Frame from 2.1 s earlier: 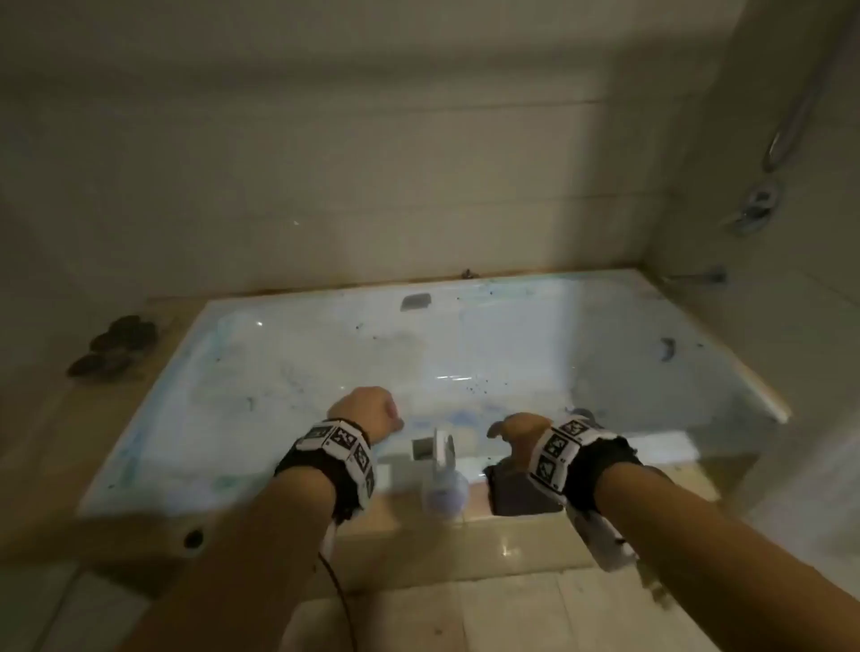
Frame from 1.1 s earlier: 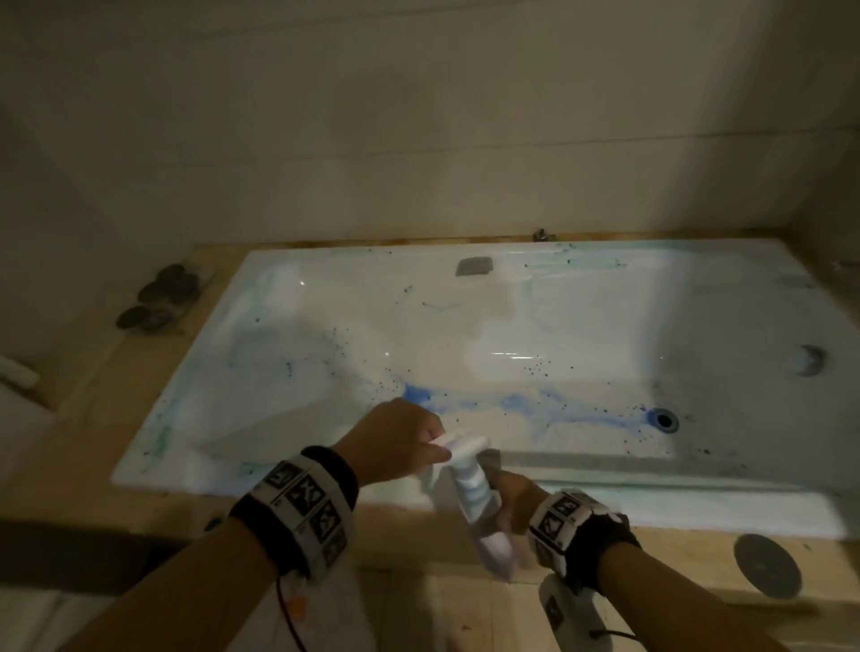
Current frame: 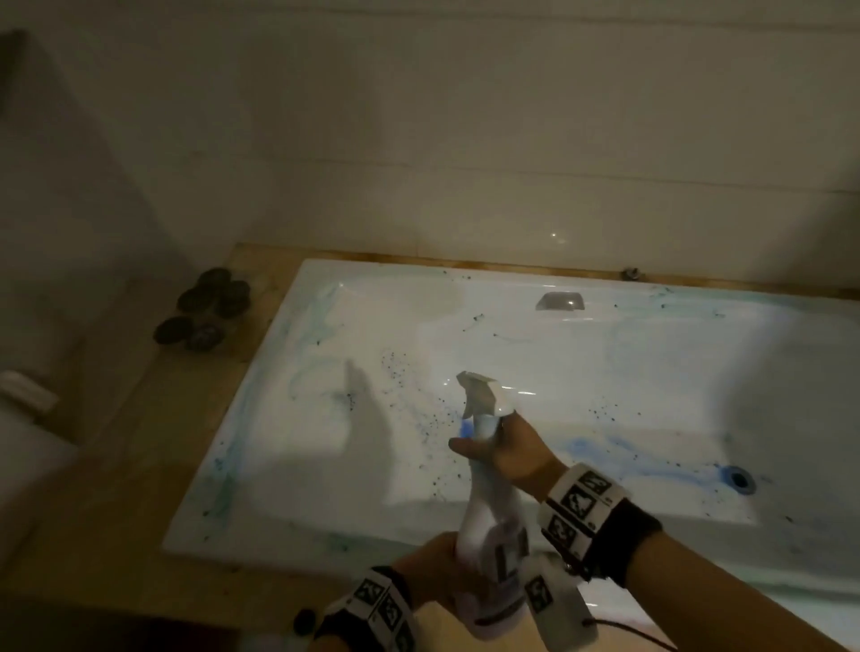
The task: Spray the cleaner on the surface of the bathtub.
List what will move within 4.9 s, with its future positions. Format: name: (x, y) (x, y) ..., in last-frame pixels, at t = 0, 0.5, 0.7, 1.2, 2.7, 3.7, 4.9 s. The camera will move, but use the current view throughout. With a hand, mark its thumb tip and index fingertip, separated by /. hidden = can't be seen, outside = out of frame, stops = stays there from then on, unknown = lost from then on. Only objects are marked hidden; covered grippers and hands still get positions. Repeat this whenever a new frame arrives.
white spray cleaner bottle: (489, 518) (397, 509) (357, 503) (282, 507) (296, 476) (304, 441) (324, 362)
left hand: (507, 590)/(503, 553) (389, 574)/(387, 545) (240, 531)/(240, 530) (189, 539)/(179, 519) (242, 488)/(192, 475) (248, 458)/(216, 440) (246, 438)/(233, 416)
right hand: (449, 440)/(465, 403) (318, 438)/(334, 432) (270, 482)/(314, 481) (197, 498)/(241, 498) (237, 456)/(263, 455) (247, 411)/(267, 415) (292, 316)/(306, 316)

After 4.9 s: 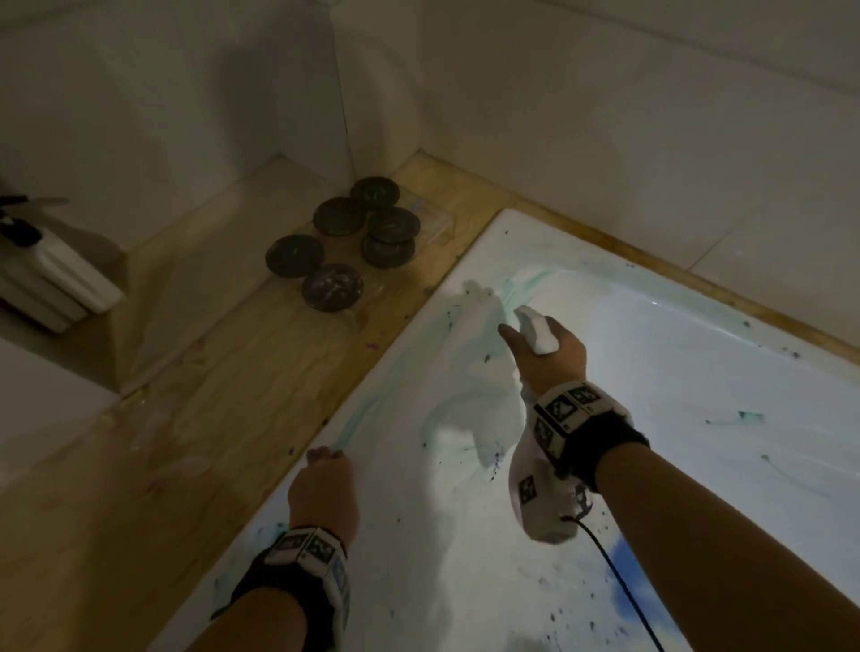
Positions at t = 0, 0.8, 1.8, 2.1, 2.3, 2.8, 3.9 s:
white spray cleaner bottle: (535, 441) (609, 399) (629, 415) (616, 427) (612, 456) (598, 501) outside
left hand: (348, 486)/(341, 432) (356, 468)/(344, 422) (363, 468)/(342, 433) (365, 466)/(344, 436) (364, 470)/(345, 434) (368, 471)/(343, 430) outside/(284, 612)
right hand: (503, 319)/(519, 322) (611, 264)/(616, 308) (608, 288)/(614, 306) (569, 322)/(580, 323) (574, 346)/(574, 338) (575, 381)/(576, 393) (524, 552)/(548, 582)

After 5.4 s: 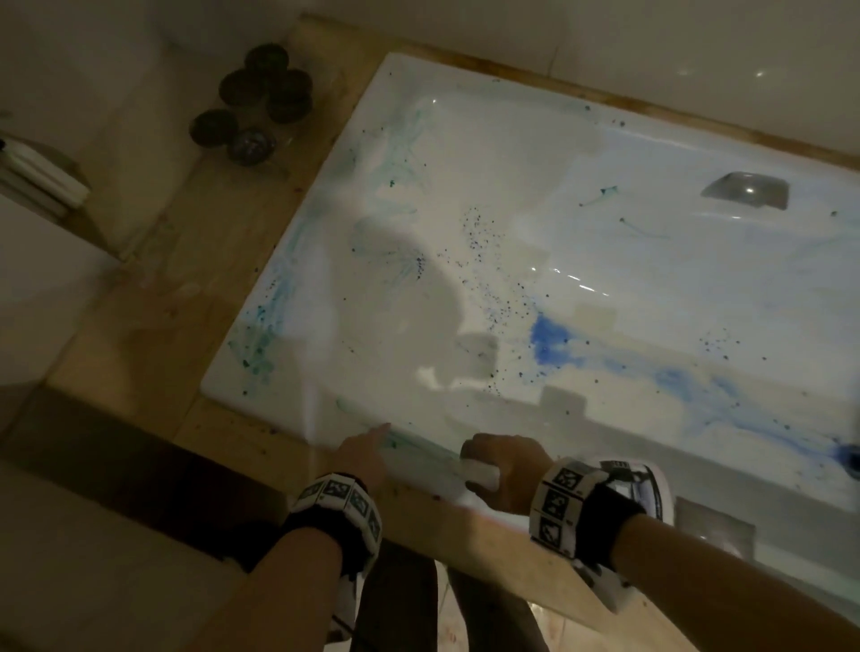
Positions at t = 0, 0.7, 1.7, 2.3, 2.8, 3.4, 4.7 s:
white spray cleaner bottle: (585, 487) outside outside outside outside outside outside
left hand: (372, 452)/(385, 414) (468, 509)/(481, 488) outside outside outside outside outside
right hand: (464, 477)/(462, 464) (587, 555)/(604, 584) outside/(843, 647) outside outside outside outside

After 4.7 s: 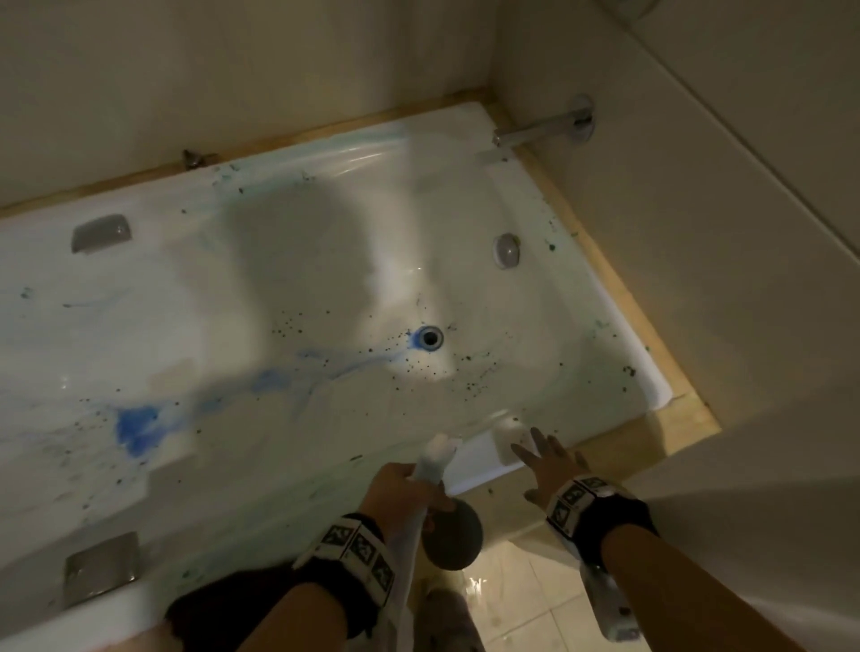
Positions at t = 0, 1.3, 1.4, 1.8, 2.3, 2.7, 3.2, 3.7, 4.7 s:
white spray cleaner bottle: (407, 531) (534, 377) (541, 366) (521, 327) (502, 276) (466, 233) (434, 194) (394, 193) (287, 191)
left hand: (453, 501)/(444, 491) (569, 341)/(571, 332) (572, 327)/(569, 326) (548, 274)/(546, 274) (522, 219)/(515, 220) (481, 181)/(474, 182) (443, 136)/(432, 140) (388, 131)/(377, 139) (256, 112)/(253, 146)
right hand: (527, 495)/(515, 440) (609, 355)/(612, 351) (617, 354)/(620, 351) (565, 357)/(575, 331) (527, 325)/(531, 295) (496, 256)/(505, 243) (427, 231)/(439, 227) (396, 213)/(404, 210) (300, 223)/(310, 156)

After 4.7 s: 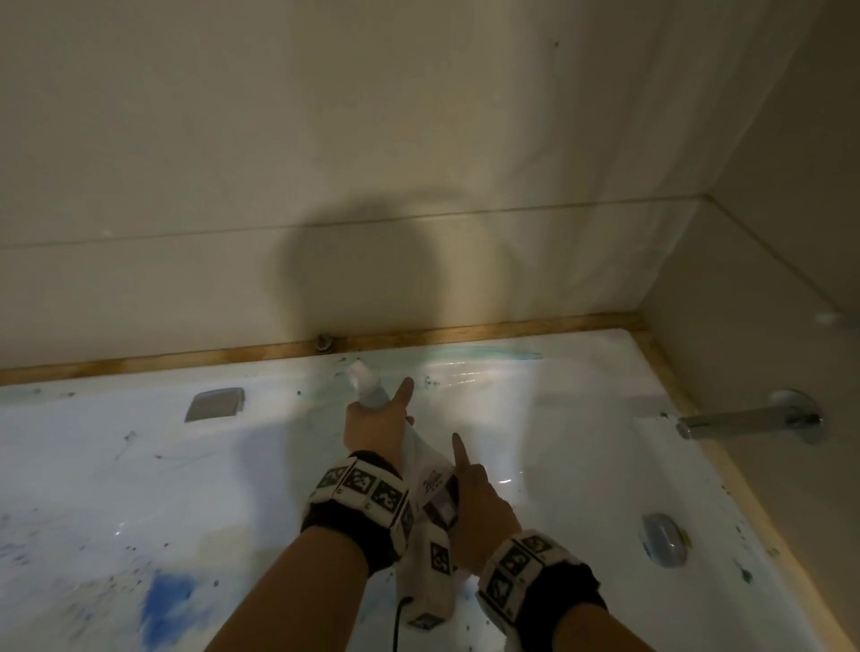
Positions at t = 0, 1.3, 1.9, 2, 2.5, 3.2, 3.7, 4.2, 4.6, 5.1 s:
white spray cleaner bottle: (422, 473) outside (124, 611) (175, 566) (293, 509) (223, 482) (96, 482) (2, 486) outside outside
left hand: (410, 376)/(394, 402) outside outside/(36, 624) (2, 558)/(5, 538) (28, 501)/(38, 487) outside outside outside outside outside
right hand: (429, 522)/(457, 430) (44, 610)/(139, 582) (123, 419)/(176, 430) (155, 414)/(205, 412) (268, 387)/(297, 403) (176, 383)/(216, 387) (15, 403)/(69, 397) outside outside outside

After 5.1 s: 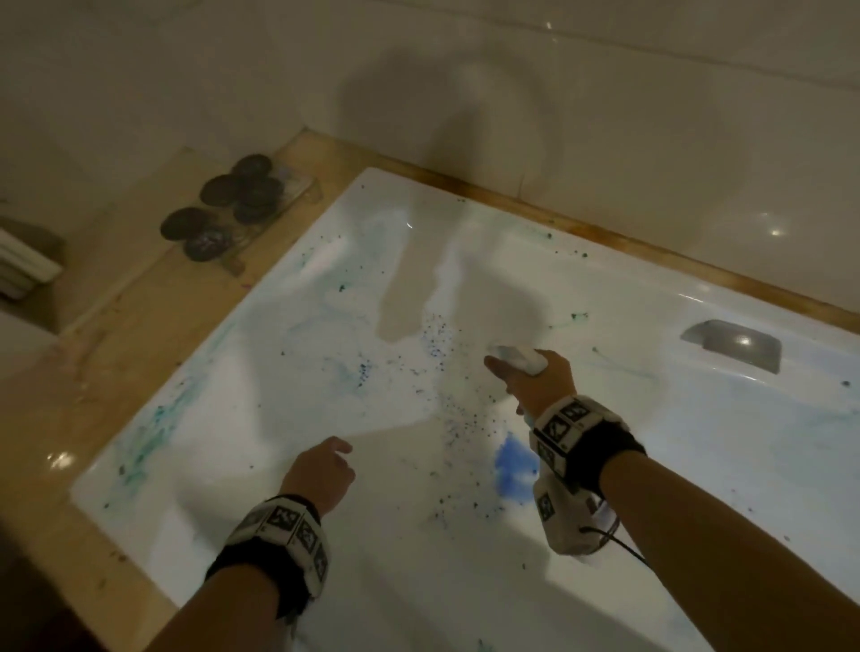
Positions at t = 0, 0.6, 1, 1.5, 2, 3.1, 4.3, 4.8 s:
white spray cleaner bottle: (554, 460) (413, 414) (393, 449) (394, 548) (406, 582) (489, 458) (554, 426) (541, 446)
left hand: (346, 467)/(352, 450) (235, 426)/(238, 386) (227, 453)/(232, 425) (219, 534)/(235, 509) (238, 559)/(226, 531) (307, 444)/(310, 412) (308, 441)/(300, 416) (366, 426)/(371, 413)
right hand: (487, 353)/(497, 360) (356, 333)/(371, 327) (325, 380)/(338, 371) (313, 466)/(323, 450) (318, 523)/(326, 504) (444, 387)/(457, 388) (538, 340)/(555, 343) (516, 368)/(529, 371)

